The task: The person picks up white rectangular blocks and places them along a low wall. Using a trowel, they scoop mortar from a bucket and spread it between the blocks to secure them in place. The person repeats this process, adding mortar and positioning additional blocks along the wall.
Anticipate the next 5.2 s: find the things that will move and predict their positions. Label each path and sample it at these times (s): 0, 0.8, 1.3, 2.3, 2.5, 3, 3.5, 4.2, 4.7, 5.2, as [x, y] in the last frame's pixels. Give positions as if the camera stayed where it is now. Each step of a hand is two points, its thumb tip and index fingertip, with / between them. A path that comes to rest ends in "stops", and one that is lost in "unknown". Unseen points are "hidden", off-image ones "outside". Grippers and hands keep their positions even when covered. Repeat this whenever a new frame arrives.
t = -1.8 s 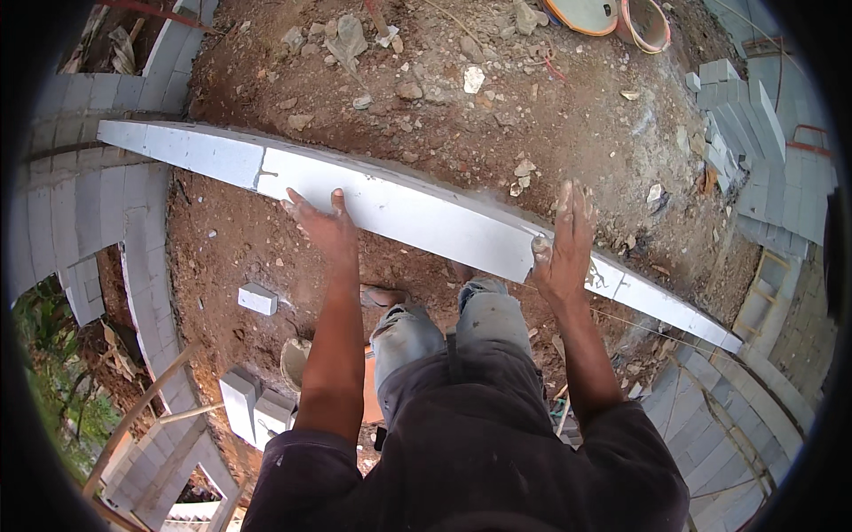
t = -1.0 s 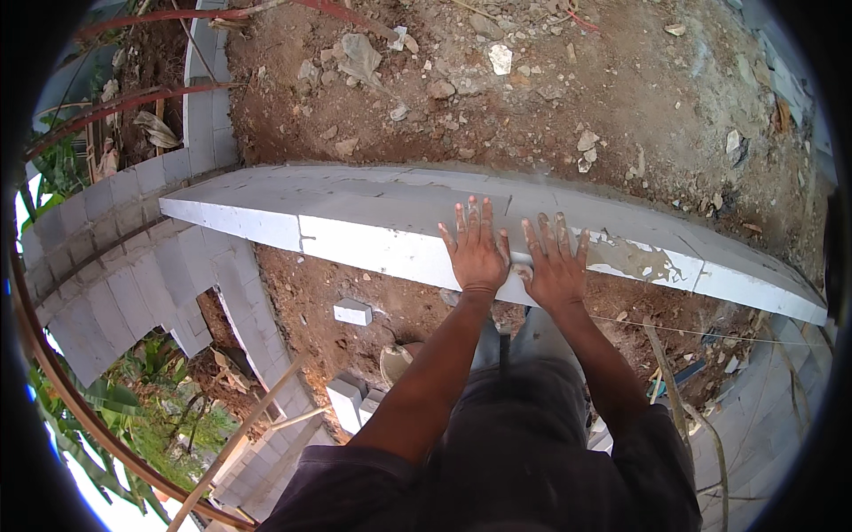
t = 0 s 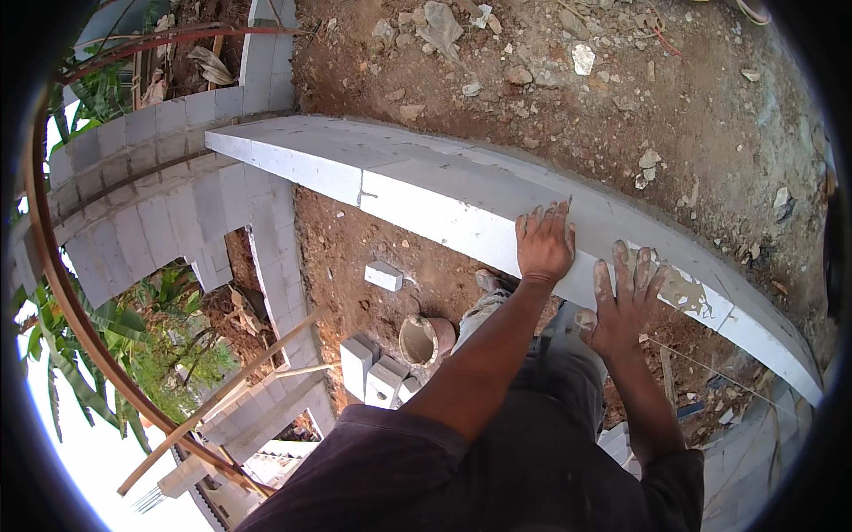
white rectangular block: [482, 231] [493, 232] [494, 230] [501, 239] [498, 239] [497, 237] [480, 227] stops
left hand: [569, 228]/[561, 202] [566, 226]/[562, 205] [562, 222]/[556, 203] [554, 230]/[557, 203] [553, 230]/[556, 201] [558, 234]/[559, 206] [566, 232]/[564, 208] [572, 227]/[566, 202] [550, 291]/[536, 254] [465, 406]/[469, 404]
right hand: [576, 286]/[597, 243] [675, 311]/[665, 317] [664, 274]/[652, 284] [546, 330]/[558, 322] [545, 330]/[559, 321] [570, 308]/[578, 296] [675, 317]/[662, 322] [638, 312]/[633, 316] [660, 341]/[659, 327] [523, 296]/[520, 277]

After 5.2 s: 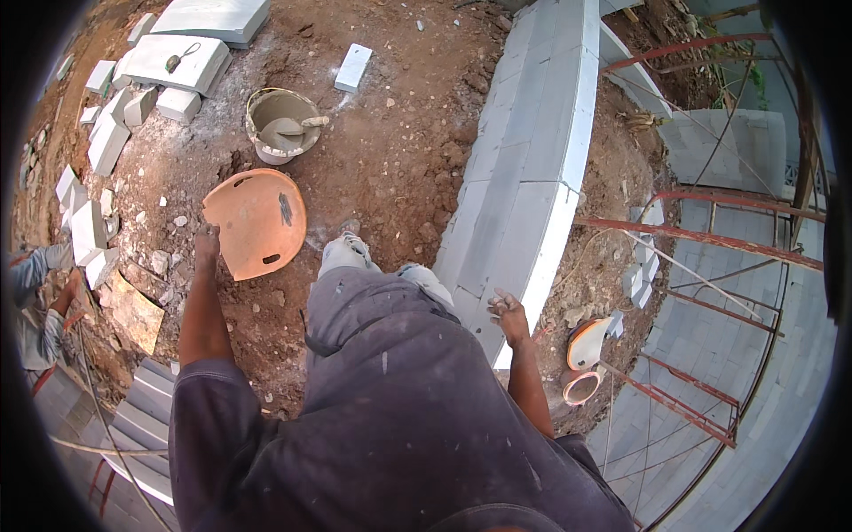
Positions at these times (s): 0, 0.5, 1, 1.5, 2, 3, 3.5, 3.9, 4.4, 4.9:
mortar bucket with yellow handle: [282, 125] [282, 125] [282, 125] [282, 125] [285, 124] [365, 67] [421, 147] [450, 280] [458, 377] [434, 364]
trowel with wooden handle: [296, 129] [296, 129] [296, 129] [296, 129] [301, 123] [367, 94] [421, 175] [443, 310] [428, 378] [422, 411]
left hand: [222, 224]/[216, 225] [303, 294]/[306, 298] [236, 276]/[238, 277] [279, 191]/[273, 200] [258, 136]/[247, 152] [335, 59]/[331, 50] [405, 117]/[416, 94] [434, 272]/[448, 245] [447, 382]/[463, 362] [429, 364]/[439, 348]
right hand: [493, 307]/[493, 296] [480, 284]/[477, 278] [424, 176]/[421, 173] [375, 154]/[374, 153] [317, 135]/[323, 133] [367, 128]/[372, 120] [404, 220]/[416, 207] [424, 343]/[436, 328] [409, 402]/[415, 391] [404, 446]/[410, 431]

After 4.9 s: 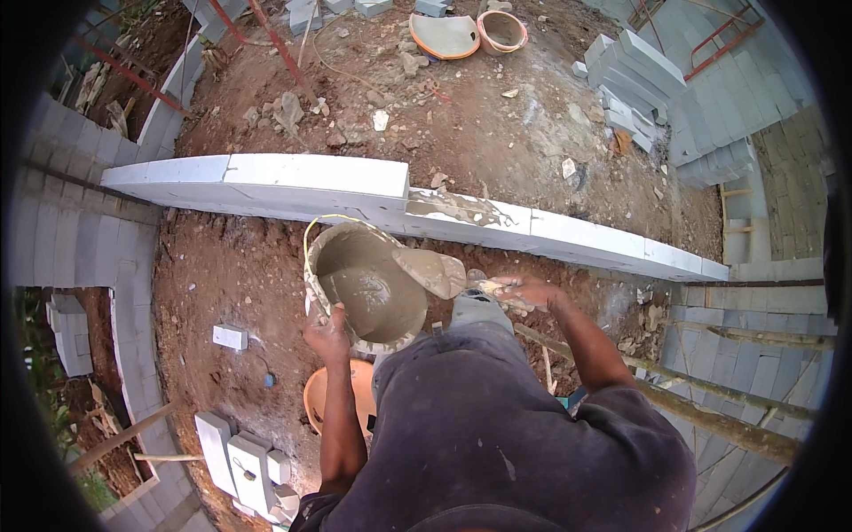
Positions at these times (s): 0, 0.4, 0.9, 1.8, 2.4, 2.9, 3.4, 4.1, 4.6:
mortar bucket with yellow handle: [363, 286] [371, 300] [392, 319] [441, 287] [459, 267] [442, 291] [447, 284] [459, 270] [435, 294]
trowel with wooden handle: [450, 277] [520, 250] [524, 230] [531, 244] [476, 273] [525, 230] [539, 225] [470, 290] [542, 247]
left hand: [339, 307]/[328, 295] [346, 326]/[333, 325] [367, 347]/[359, 351] [420, 312]/[410, 317] [442, 296]/[432, 298] [423, 317]/[413, 320] [429, 312]/[421, 318] [450, 294]/[428, 297] [416, 323]/[409, 327]
right hand: [496, 298]/[489, 282] [544, 269]/[540, 259] [547, 255]/[543, 237] [550, 271]/[546, 252] [515, 284]/[502, 274] [546, 255]/[545, 239] [559, 257]/[555, 238] [500, 292]/[487, 286] [567, 265]/[559, 255]

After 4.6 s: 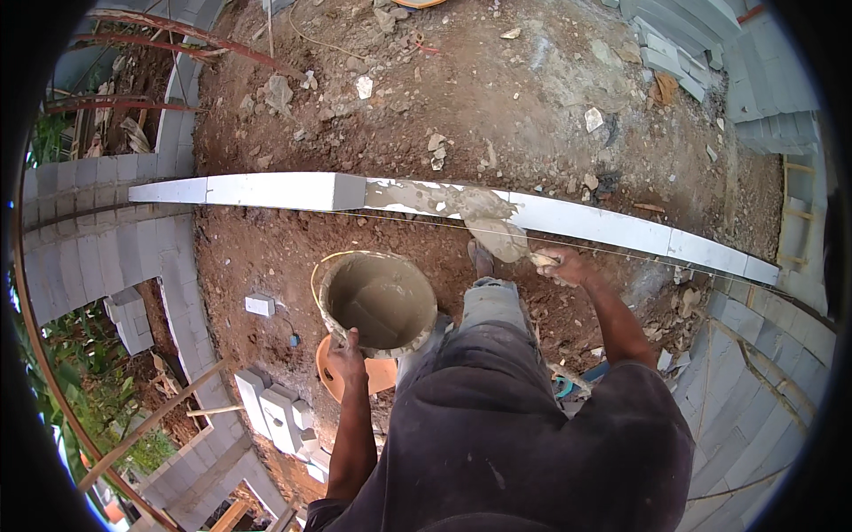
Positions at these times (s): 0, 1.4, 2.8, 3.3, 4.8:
mortar bucket with yellow handle: [378, 303] [307, 299] [464, 181] [621, 173] [687, 366]
trowel with wooden handle: [513, 246] [611, 282] [673, 266] [711, 255] [694, 326]
left hand: [354, 333]/[351, 335] [271, 327]/[269, 320] [396, 188]/[375, 172] [599, 176]/[565, 143] [681, 383]/[666, 386]
right hand: [538, 275]/[536, 256] [628, 313]/[628, 303] [664, 307]/[665, 298] [708, 301]/[707, 290] [717, 317]/[707, 312]

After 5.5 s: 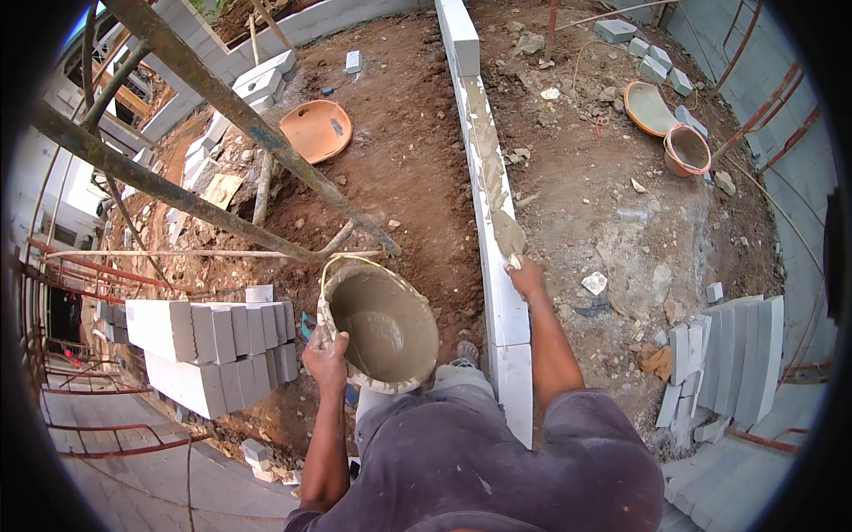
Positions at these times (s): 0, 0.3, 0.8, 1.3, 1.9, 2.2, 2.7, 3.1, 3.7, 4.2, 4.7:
mortar bucket with yellow handle: [379, 326] [369, 333] [381, 324] [385, 323] [379, 326] [361, 338] [369, 336] [393, 327] [396, 330] [382, 331] [366, 337]
trowel with wooden handle: [510, 241] [521, 242] [511, 267] [428, 341] [494, 293] [509, 282] [466, 328] [420, 348] [507, 324] [527, 351] [495, 330]
left hand: [343, 335]/[335, 325] [337, 342]/[329, 334] [362, 328]/[350, 310] [391, 332]/[380, 306] [352, 324]/[350, 313] [334, 335]/[331, 326] [351, 334]/[346, 317] [384, 331]/[377, 306] [370, 322]/[367, 312] [357, 327]/[354, 318] [352, 335]/[349, 319]
right hand: [510, 265]/[518, 258] [512, 276]/[525, 272] [507, 322]/[520, 301] [432, 356]/[435, 347] [483, 324]/[492, 318] [495, 311]/[509, 309] [465, 368]/[477, 354] [426, 365]/[430, 357] [493, 351]/[508, 343] [507, 378]/[523, 374] [477, 362]/[492, 355]

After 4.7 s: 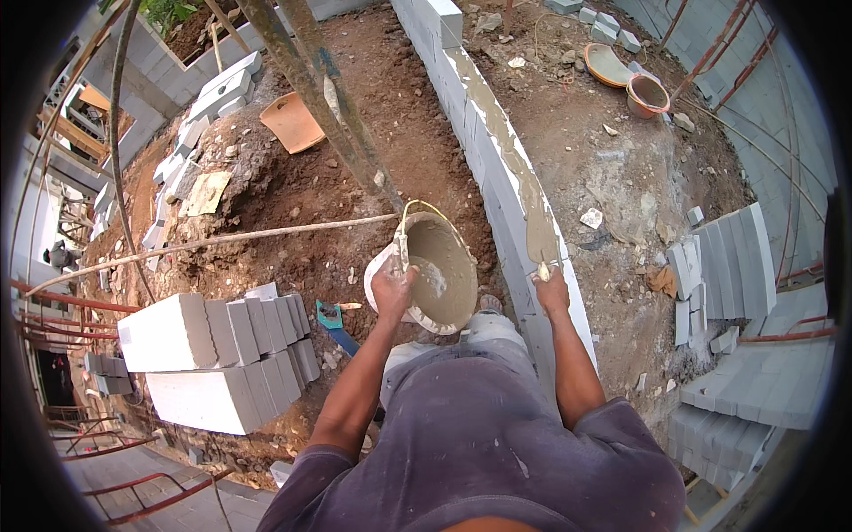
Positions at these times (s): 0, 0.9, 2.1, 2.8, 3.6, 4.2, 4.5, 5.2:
mortar bucket with yellow handle: [429, 271] [474, 300] [505, 314] [499, 309] [503, 311] [498, 314] [497, 309] [495, 317]
trowel with wooden handle: [542, 245] [530, 305] [506, 341] [574, 317] [582, 303] [501, 348] [522, 348] [545, 332]
left hand: [414, 271]/[406, 258] [447, 302]/[441, 292] [508, 324]/[495, 297] [481, 305]/[474, 293] [481, 306]/[470, 296] [517, 325]/[503, 299] [513, 312]/[494, 288] [495, 313]/[487, 298]
right hand: [534, 279]/[543, 271] [539, 342]/[540, 331] [512, 359]/[512, 347] [566, 349]/[576, 339] [573, 339]/[584, 326] [512, 360]/[508, 345] [536, 368]/[534, 354] [552, 371]/[554, 356]

